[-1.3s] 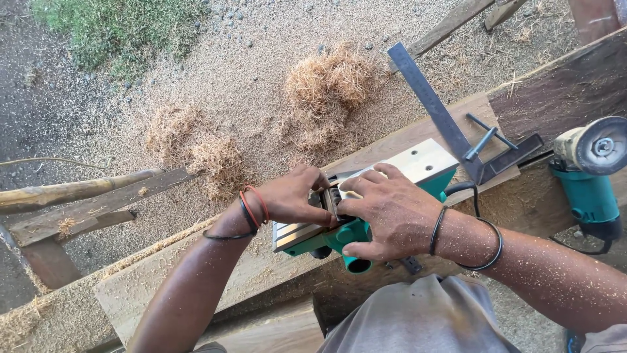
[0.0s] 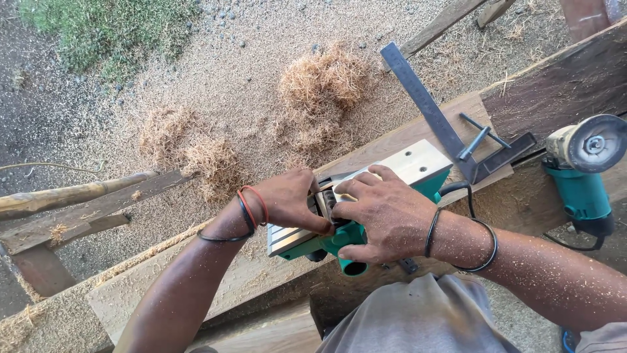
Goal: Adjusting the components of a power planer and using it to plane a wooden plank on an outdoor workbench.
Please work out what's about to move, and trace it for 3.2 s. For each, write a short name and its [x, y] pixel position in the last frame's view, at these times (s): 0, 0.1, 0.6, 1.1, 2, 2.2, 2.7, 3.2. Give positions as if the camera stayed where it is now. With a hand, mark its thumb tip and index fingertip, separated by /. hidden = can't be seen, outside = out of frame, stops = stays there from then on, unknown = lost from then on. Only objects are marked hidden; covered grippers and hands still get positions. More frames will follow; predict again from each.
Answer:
left hand: [327, 235]/[307, 204] [325, 234]/[307, 199] [324, 231]/[310, 194] [318, 234]/[303, 205] [314, 234]/[302, 209] [316, 233]/[298, 204] [312, 234]/[301, 212] [318, 234]/[303, 194]
right hand: [346, 257]/[337, 216] [346, 257]/[337, 215] [328, 215]/[335, 209] [337, 219]/[342, 212] [330, 191]/[331, 189] [330, 190]/[333, 193] [330, 194]/[335, 193] [330, 217]/[329, 211]

